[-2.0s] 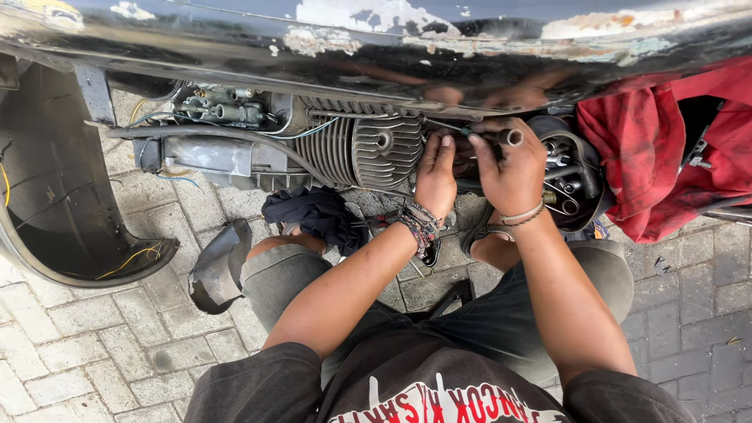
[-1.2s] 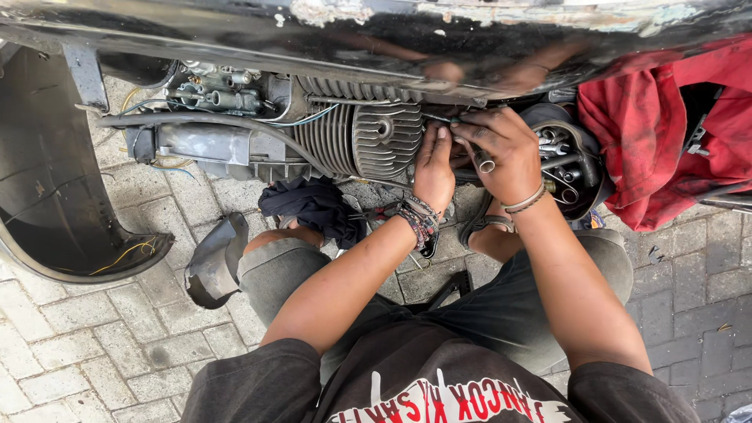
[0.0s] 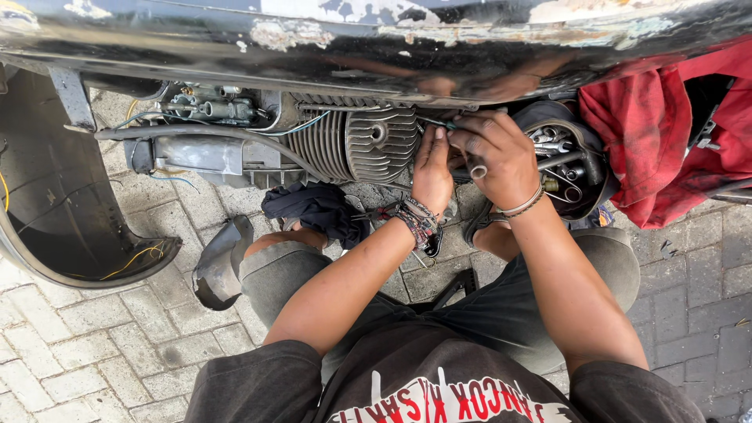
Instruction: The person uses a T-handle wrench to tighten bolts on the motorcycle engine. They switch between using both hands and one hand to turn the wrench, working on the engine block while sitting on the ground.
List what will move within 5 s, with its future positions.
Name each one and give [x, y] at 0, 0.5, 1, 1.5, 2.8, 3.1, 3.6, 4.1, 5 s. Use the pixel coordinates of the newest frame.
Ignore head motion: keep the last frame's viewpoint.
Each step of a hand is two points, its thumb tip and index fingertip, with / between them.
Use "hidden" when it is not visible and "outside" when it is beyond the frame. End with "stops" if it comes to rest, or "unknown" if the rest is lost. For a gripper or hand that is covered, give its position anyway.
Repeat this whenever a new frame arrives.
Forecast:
three-way socket wrench with teal hub: [459, 134] [462, 120] [465, 124] [459, 136] [458, 131] [454, 136] [463, 119] [467, 115] [455, 138]
left hand: [437, 131]/[443, 122] [436, 132]/[444, 122] [445, 125]/[449, 114] [442, 129]/[446, 111] [451, 129]/[462, 132] [461, 154]/[463, 143] [458, 230]/[452, 211] [466, 223]/[458, 205] [463, 220]/[454, 209]
right hand: [450, 151]/[447, 138] [464, 124]/[466, 120] [458, 127]/[460, 124] [453, 141]/[452, 139] [450, 133]/[450, 128] [450, 153]/[443, 140] [453, 119]/[459, 114] [467, 115]/[471, 112] [448, 138]/[442, 133]

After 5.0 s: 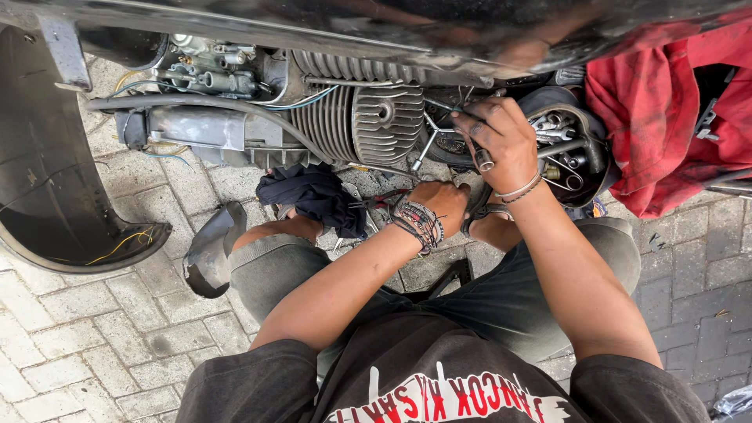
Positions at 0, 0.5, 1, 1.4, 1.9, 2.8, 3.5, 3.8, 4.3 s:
three-way socket wrench with teal hub: [464, 122] [474, 100] [477, 104] [474, 119] [474, 124] [479, 103] [494, 111] [497, 112] [468, 119]
left hand: [466, 208]/[457, 197] [467, 209]/[456, 197] [468, 208]/[460, 190] [465, 207]/[459, 191] [477, 151]/[485, 111] [481, 113]/[483, 91] [497, 124]/[496, 104] [490, 124]/[494, 107] [486, 155]/[491, 138]
right hand: [458, 122]/[451, 117] [467, 96]/[475, 89] [474, 105]/[477, 101] [468, 122]/[466, 118] [469, 129]/[475, 136] [496, 109]/[489, 100] [515, 108]/[507, 114] [506, 108]/[497, 111] [496, 99]/[491, 97]

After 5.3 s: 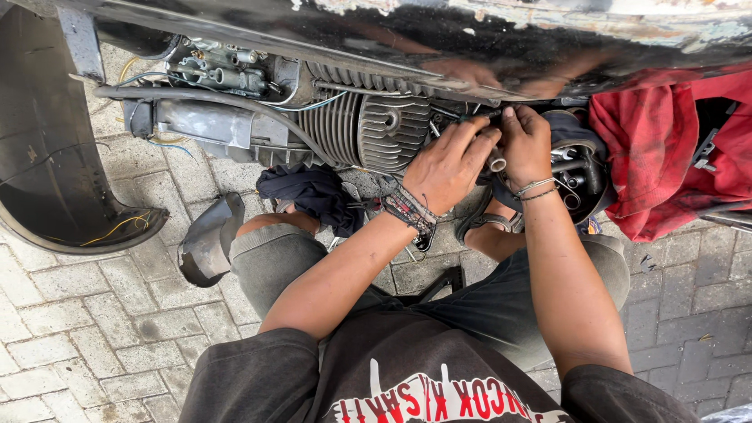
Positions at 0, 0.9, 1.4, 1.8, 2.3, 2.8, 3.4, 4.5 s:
three-way socket wrench with teal hub: [477, 129] [497, 115] [500, 110] [508, 114] [483, 131] [476, 133] [477, 123] [485, 121]
left hand: [485, 148]/[494, 133] [489, 124]/[494, 102] [485, 125]/[499, 99] [493, 126]/[506, 106] [490, 160]/[494, 143] [486, 169]/[488, 153] [481, 154]/[479, 148] [493, 151]/[497, 137]
right hand: [509, 111]/[499, 113] [502, 124]/[491, 134] [483, 145]/[489, 143] [498, 133]/[502, 135] [495, 127]/[501, 110] [494, 128]/[503, 111] [504, 119]/[522, 112] [502, 118]/[519, 113]

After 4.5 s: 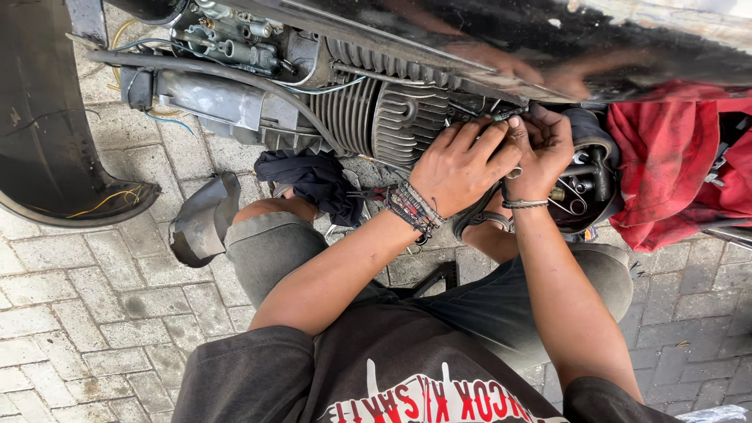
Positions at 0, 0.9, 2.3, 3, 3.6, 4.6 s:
three-way socket wrench with teal hub: [501, 120] [507, 124] [525, 112] [502, 127] [498, 121] [499, 120]
left hand: [509, 152]/[514, 138] [512, 133]/[525, 123] [503, 123]/[524, 94] [507, 145]/[516, 130] [498, 160]/[504, 144] [502, 164]/[500, 162]
right hand: [516, 117]/[534, 113] [524, 118]/[530, 121] [510, 128]/[516, 132] [515, 120]/[525, 119] [523, 120]/[540, 112] [566, 100]/[581, 90]

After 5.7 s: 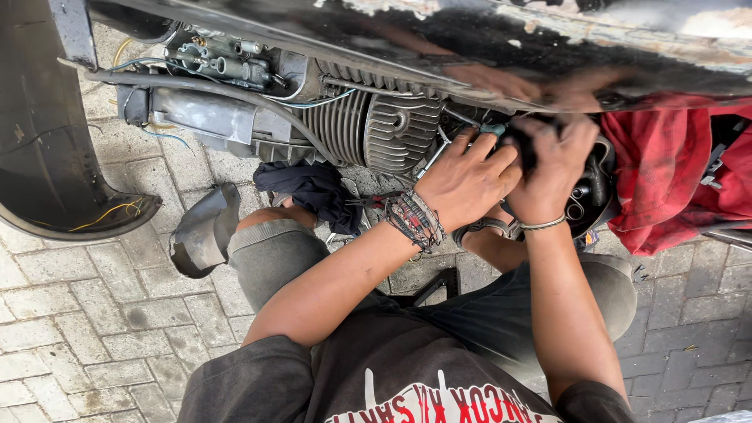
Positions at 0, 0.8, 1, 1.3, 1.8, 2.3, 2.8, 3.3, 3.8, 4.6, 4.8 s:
three-way socket wrench with teal hub: [493, 129] [486, 130] [486, 133] [485, 131] [476, 129] [484, 125] [506, 122] [512, 123] [472, 132] [502, 127] [490, 136]
left hand: [511, 179]/[509, 171] [505, 162]/[510, 148] [497, 170]/[511, 144] [503, 182]/[507, 148] [499, 180]/[511, 156] [506, 180]/[525, 144] [502, 178]/[520, 132] [503, 181]/[522, 139] [505, 189]/[502, 173] [510, 182]/[519, 140] [508, 178]/[513, 147]
right hand: [507, 134]/[518, 118] [501, 131]/[500, 125] [503, 129]/[500, 124] [482, 130]/[489, 115] [490, 124]/[498, 122] [506, 124]/[506, 135] [499, 128]/[511, 153] [507, 124]/[509, 140] [477, 147]/[473, 126] [495, 129]/[495, 127] [486, 141]/[483, 126]

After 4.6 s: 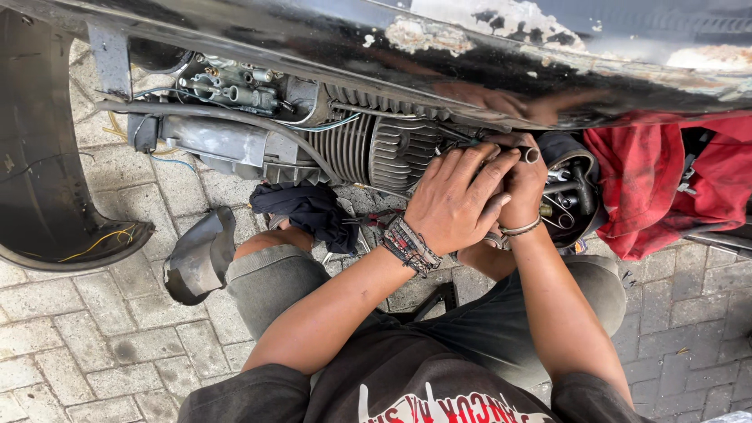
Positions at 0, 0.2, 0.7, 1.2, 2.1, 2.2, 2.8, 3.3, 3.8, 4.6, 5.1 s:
three-way socket wrench with teal hub: [496, 143] [486, 152] [483, 154] [495, 145] [468, 149] [475, 149] [493, 142] [469, 148] [481, 142] [468, 150] [489, 136]
left hand: [508, 194]/[515, 155] [507, 190]/[510, 161] [500, 196]/[507, 165] [509, 189]/[510, 146] [489, 207]/[493, 184] [498, 195]/[502, 166] [502, 190]/[506, 146] [488, 202]/[492, 182] [485, 205]/[489, 170] [482, 206]/[494, 177] [496, 192]/[499, 149]
right hand: [489, 146]/[488, 144] [482, 157]/[479, 144] [482, 159]/[477, 136] [486, 145]/[490, 154] [466, 166]/[468, 148] [470, 154]/[474, 136] [497, 138]/[492, 138] [472, 164]/[473, 151] [480, 142]/[483, 144] [467, 171]/[470, 154] [485, 151]/[488, 152]

